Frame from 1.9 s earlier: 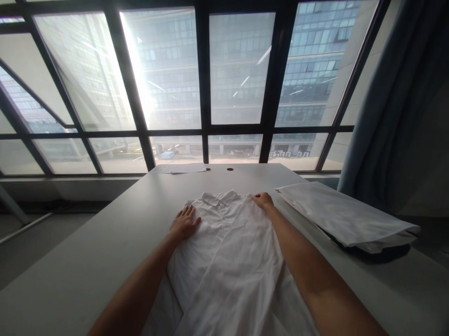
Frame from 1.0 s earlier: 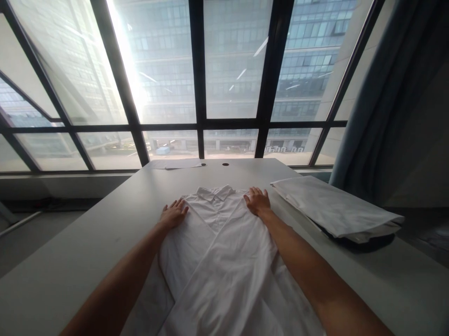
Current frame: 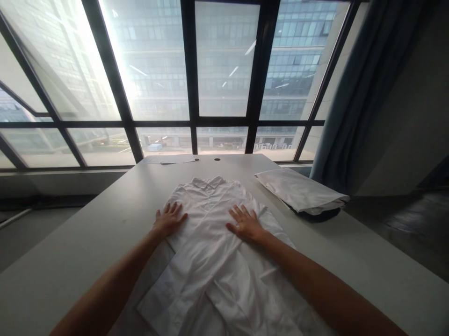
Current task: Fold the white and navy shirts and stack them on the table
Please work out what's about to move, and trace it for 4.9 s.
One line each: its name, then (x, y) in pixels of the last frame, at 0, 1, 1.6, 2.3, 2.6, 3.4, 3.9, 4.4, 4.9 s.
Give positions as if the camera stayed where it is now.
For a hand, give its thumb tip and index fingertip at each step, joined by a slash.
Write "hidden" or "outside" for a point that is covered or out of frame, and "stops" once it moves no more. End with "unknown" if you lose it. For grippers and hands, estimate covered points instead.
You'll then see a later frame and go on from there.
white collared shirt: (210, 252) (216, 241) (212, 237) (217, 234) (227, 233) (228, 235) (230, 237) (232, 239) (229, 237)
left hand: (188, 213)/(184, 203) (216, 245)/(216, 225) (190, 225)/(191, 213) (172, 219)/(171, 221) (203, 225)/(204, 218) (206, 222)/(204, 212) (204, 221)/(204, 212) (205, 222)/(203, 213) (211, 212)/(209, 201)

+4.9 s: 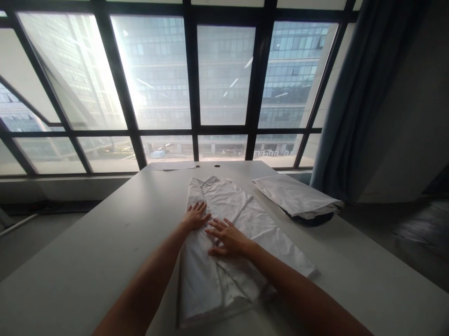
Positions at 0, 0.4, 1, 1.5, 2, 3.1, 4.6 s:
white collared shirt: (226, 238) (226, 247) (223, 247) (227, 246) (212, 244) (209, 247) (217, 255)
left hand: (210, 215)/(209, 205) (206, 209)/(205, 203) (203, 208)/(201, 200) (208, 241)/(208, 227) (205, 239)/(207, 230) (209, 244)/(210, 231) (228, 319)/(226, 327)
right hand: (209, 252)/(204, 232) (201, 260)/(198, 241) (232, 225)/(235, 216) (272, 240)/(277, 239) (229, 245)/(225, 239) (221, 301)/(210, 261) (251, 309)/(247, 313)

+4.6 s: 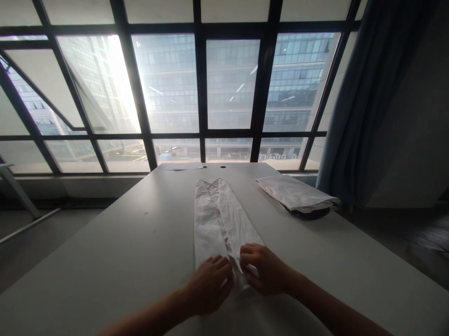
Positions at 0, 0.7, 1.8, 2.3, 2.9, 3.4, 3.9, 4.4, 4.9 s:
white collared shirt: (223, 233) (227, 238) (221, 238) (218, 229) (219, 229) (218, 230) (219, 214) (220, 216) (222, 215)
left hand: (231, 277)/(230, 284) (231, 260)/(233, 251) (218, 220)/(216, 210) (212, 199)/(210, 195) (212, 196)/(210, 189) (211, 209)/(211, 201) (220, 220)/(217, 210) (204, 232)/(210, 226) (195, 240)/(202, 235)
right hand: (250, 273)/(247, 275) (243, 260)/(236, 249) (221, 222)/(221, 212) (220, 199)/(223, 194) (222, 193)/(226, 188) (220, 220)/(222, 211) (222, 209)/(221, 205) (248, 231)/(239, 226) (251, 236)/(246, 232)

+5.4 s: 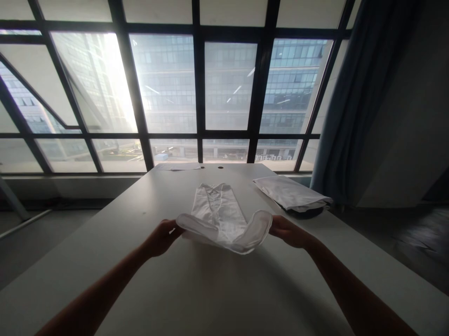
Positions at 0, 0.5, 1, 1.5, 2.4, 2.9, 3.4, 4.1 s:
white collared shirt: (221, 219) (219, 193) (219, 213) (216, 207) (218, 211) (217, 213) (216, 212) (223, 228)
left hand: (185, 228)/(184, 236) (195, 172)/(193, 181) (199, 201)/(192, 200) (199, 199)/(195, 194) (196, 221)/(193, 218) (191, 229)/(191, 226) (215, 224)/(213, 214) (193, 217)/(193, 209)
right hand: (261, 228)/(256, 232) (243, 173)/(241, 179) (237, 206)/(238, 200) (236, 198)/(236, 191) (245, 220)/(248, 213) (247, 224)/(245, 214) (217, 223)/(216, 213) (215, 240)/(227, 233)

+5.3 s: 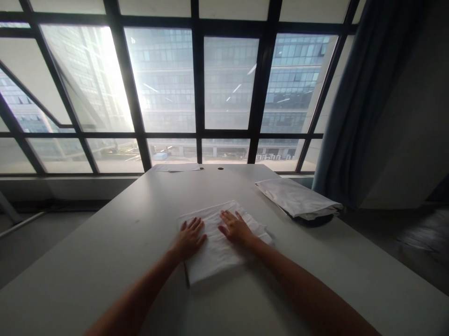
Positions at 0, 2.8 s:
white collared shirt: (221, 241) (299, 191)
left hand: (206, 236)/(205, 224) (197, 239)/(192, 228)
right hand: (220, 225)/(220, 214) (287, 194)/(294, 196)

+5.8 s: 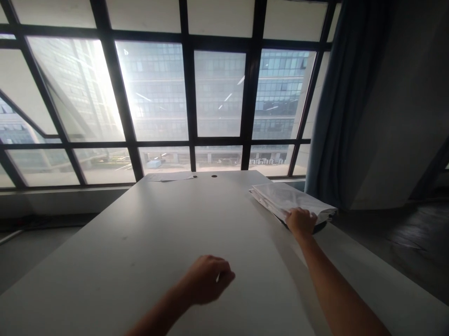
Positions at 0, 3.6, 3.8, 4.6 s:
white collared shirt: (291, 200) (207, 293) (199, 289) (199, 280)
left hand: (233, 275)/(227, 289) (148, 249)/(146, 241) unknown
right hand: (289, 210)/(288, 210) (222, 234)/(231, 233) (234, 227)/(245, 225) (239, 212)/(250, 210)

